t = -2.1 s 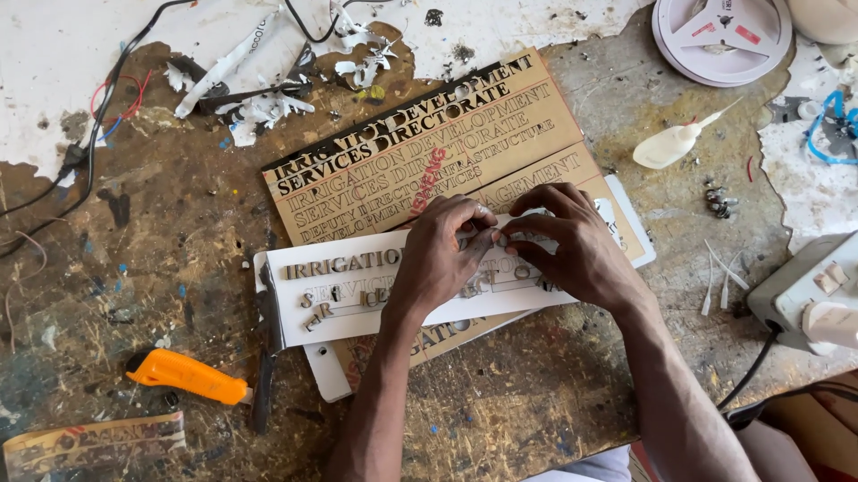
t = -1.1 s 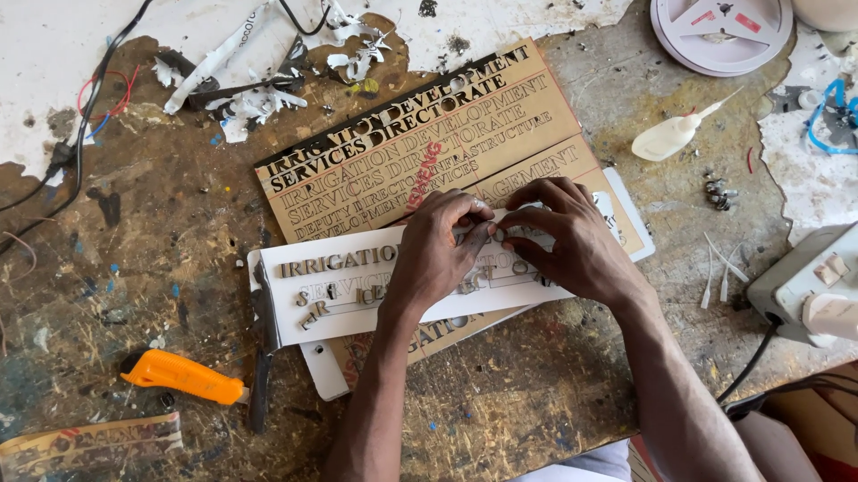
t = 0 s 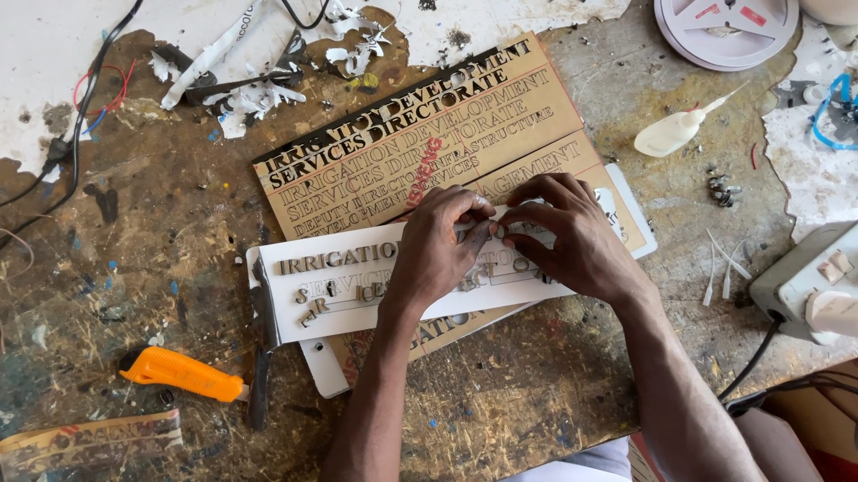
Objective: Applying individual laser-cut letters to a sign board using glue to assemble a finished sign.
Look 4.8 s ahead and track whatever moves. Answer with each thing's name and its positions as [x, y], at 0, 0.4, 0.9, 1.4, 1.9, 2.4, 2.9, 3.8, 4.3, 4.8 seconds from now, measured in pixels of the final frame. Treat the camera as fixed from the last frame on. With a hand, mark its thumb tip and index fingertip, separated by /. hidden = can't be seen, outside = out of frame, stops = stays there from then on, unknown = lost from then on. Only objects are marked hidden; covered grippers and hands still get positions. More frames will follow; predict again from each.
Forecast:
white glue bottle with long nozzle: [669, 133] [669, 133] [669, 133] [669, 133] [669, 133] [669, 133] [669, 133] [669, 133] [675, 115] [668, 115]
left hand: [493, 222]/[490, 217] [492, 223]/[490, 216] [492, 220]/[492, 215] [490, 222]/[490, 220] [496, 225]/[493, 218] [493, 226]/[494, 219] [493, 230]/[494, 223] [496, 230]/[497, 227] [519, 233]/[538, 221] [529, 236]/[532, 224]
right hand: [511, 239]/[498, 221] [508, 239]/[498, 221] [516, 228]/[507, 210] [527, 213]/[521, 208] [518, 234]/[512, 232] [517, 238]/[512, 240] [522, 243]/[514, 243] [666, 162]/[756, 105] [654, 132]/[686, 113] [652, 130]/[684, 110]

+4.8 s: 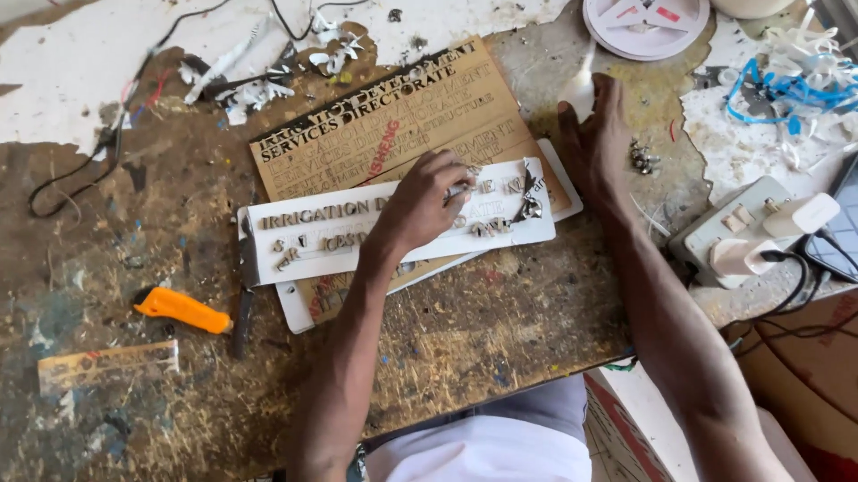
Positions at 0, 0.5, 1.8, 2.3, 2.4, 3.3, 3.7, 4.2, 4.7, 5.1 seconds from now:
white glue bottle with long nozzle: [579, 91] [547, 98] [571, 80] [548, 104] [557, 109] [522, 140] stops
small laser-cut letter P: hidden hidden [451, 185] [441, 181] [441, 182] [434, 174] stops
left hand: [468, 197]/[471, 187] [473, 202]/[471, 184] [448, 197]/[448, 187] [442, 192]/[441, 182] [442, 192]/[440, 181] [434, 181]/[435, 179] stops
right hand: [565, 103]/[589, 85] [535, 114]/[547, 88] [558, 93]/[578, 81] [555, 90]/[563, 102] [566, 87]/[575, 101] [507, 124]/[515, 140] [499, 123]/[509, 143] stops

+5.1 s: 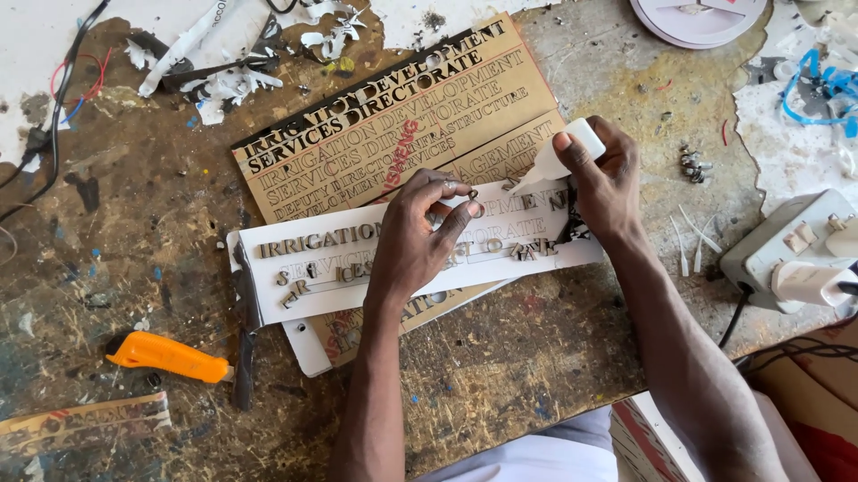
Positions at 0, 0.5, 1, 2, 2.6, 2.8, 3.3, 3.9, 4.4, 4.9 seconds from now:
white glue bottle with long nozzle: [564, 151] [566, 149] [568, 148] [573, 148] [572, 148] [584, 142] [638, 100] [611, 117] stops
small laser-cut letter P: [472, 195] [473, 195] [473, 195] [473, 195] [472, 195] [473, 195] [473, 196] [465, 193] [471, 196] [487, 205]
left hand: [478, 207]/[471, 198] [476, 205]/[470, 196] [474, 204]/[468, 197] [476, 204]/[470, 197] [476, 206]/[471, 198] [473, 205]/[469, 197] [475, 208]/[469, 199] [469, 205]/[462, 195] [480, 216]/[473, 203] [489, 220]/[490, 208]
right hand: [550, 135]/[556, 155] [559, 133]/[563, 152] [561, 131]/[564, 150] [566, 132]/[567, 148] [569, 132]/[570, 147] [595, 129]/[585, 127] [609, 124]/[647, 94] [606, 150]/[634, 98] [528, 181]/[519, 185] [496, 203]/[488, 204]

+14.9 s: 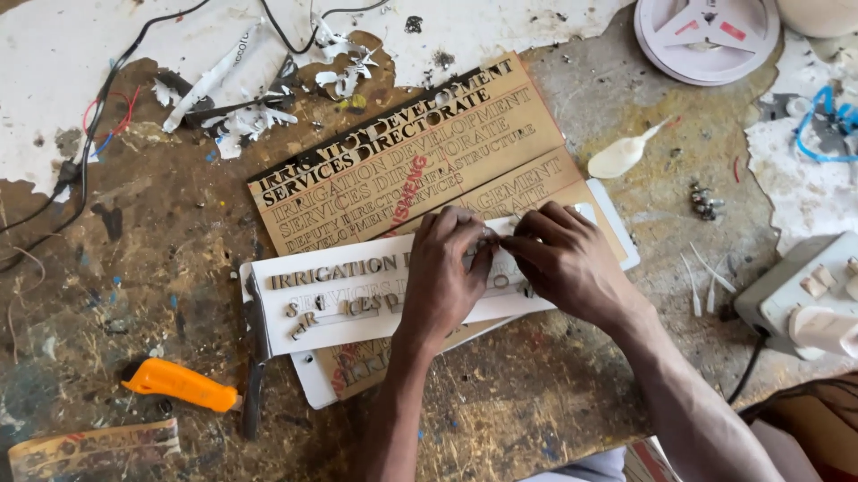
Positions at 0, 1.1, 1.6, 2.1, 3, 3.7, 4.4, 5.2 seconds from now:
white glue bottle with long nozzle: [618, 157] [618, 157] [618, 157] [618, 157] [615, 154] [621, 160] [591, 181] [583, 184]
small laser-cut letter M: hidden hidden hidden [520, 224] [521, 222] [504, 233] [493, 230] [494, 229]
left hand: [494, 249]/[495, 245] [478, 254]/[492, 252] [471, 254]/[491, 251] [474, 248]/[494, 248] [527, 233]/[513, 203] [501, 242]/[486, 201] [491, 243]/[479, 216] [495, 242]/[484, 221]
right hand: [513, 248]/[507, 253] [508, 258]/[507, 261] [505, 254]/[505, 255] [611, 186]/[601, 191] [598, 171]/[624, 142] [621, 168]/[630, 139] [587, 170]/[581, 172] [571, 176]/[568, 170]

